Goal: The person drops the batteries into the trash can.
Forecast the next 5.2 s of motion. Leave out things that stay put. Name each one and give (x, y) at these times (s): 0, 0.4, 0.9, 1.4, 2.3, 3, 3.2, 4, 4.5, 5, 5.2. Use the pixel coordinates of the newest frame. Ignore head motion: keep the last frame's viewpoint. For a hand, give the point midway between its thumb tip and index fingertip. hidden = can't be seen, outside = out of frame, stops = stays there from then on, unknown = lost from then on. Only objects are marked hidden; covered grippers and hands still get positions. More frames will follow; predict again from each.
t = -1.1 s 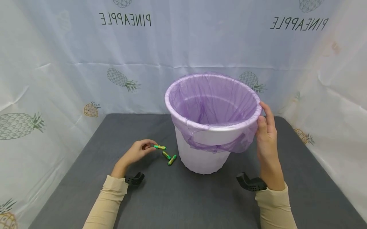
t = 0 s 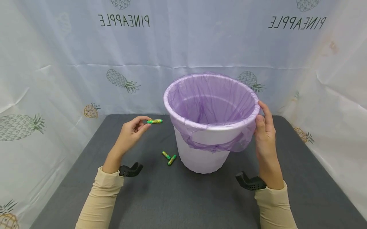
green and yellow battery: (155, 121) (152, 113) (151, 104) (162, 100) (174, 107) hidden hidden hidden hidden hidden hidden
left hand: (149, 125) (146, 116) (145, 108) (155, 104) (167, 101) (159, 104) (155, 106) (152, 127) (157, 136) (158, 144) (160, 149)

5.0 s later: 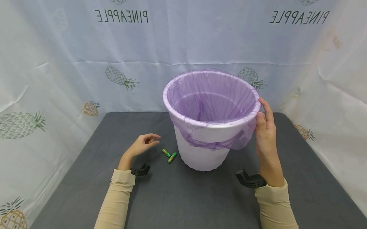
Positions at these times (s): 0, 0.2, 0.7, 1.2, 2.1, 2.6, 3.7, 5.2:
green and yellow battery: (166, 153) (166, 153) (166, 153) (166, 153) (165, 154) (163, 150) (160, 137) (148, 114)
left hand: (159, 142) (160, 147) (162, 151) (163, 153) (161, 154) (159, 151) (156, 140) (143, 118)

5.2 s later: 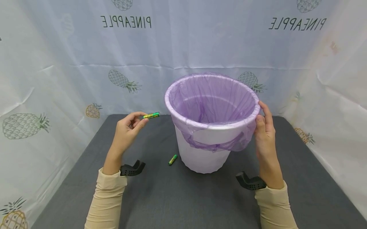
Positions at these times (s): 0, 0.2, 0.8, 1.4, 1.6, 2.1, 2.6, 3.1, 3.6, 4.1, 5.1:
green and yellow battery: (151, 115) (151, 112) (153, 104) (166, 101) (170, 102) (173, 103) hidden hidden hidden hidden hidden
left hand: (146, 119) (145, 116) (146, 108) (160, 104) (163, 104) (168, 103) (166, 105) (158, 114) (154, 126) (155, 130) (164, 146)

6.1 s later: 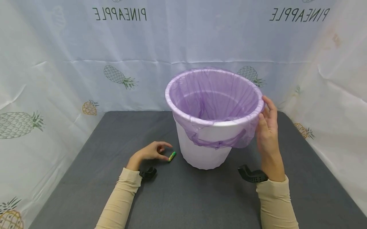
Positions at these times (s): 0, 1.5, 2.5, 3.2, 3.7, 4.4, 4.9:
green and yellow battery: (172, 156) (168, 156) (165, 150) (162, 144) (160, 139) (157, 131) (157, 121)
left hand: (169, 156) (168, 160) (166, 153) (163, 147) (161, 143) (158, 134) (158, 124)

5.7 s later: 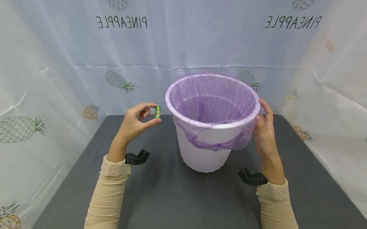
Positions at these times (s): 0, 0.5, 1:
green and yellow battery: (158, 112) (161, 104) (169, 100)
left hand: (158, 115) (161, 107) (171, 103)

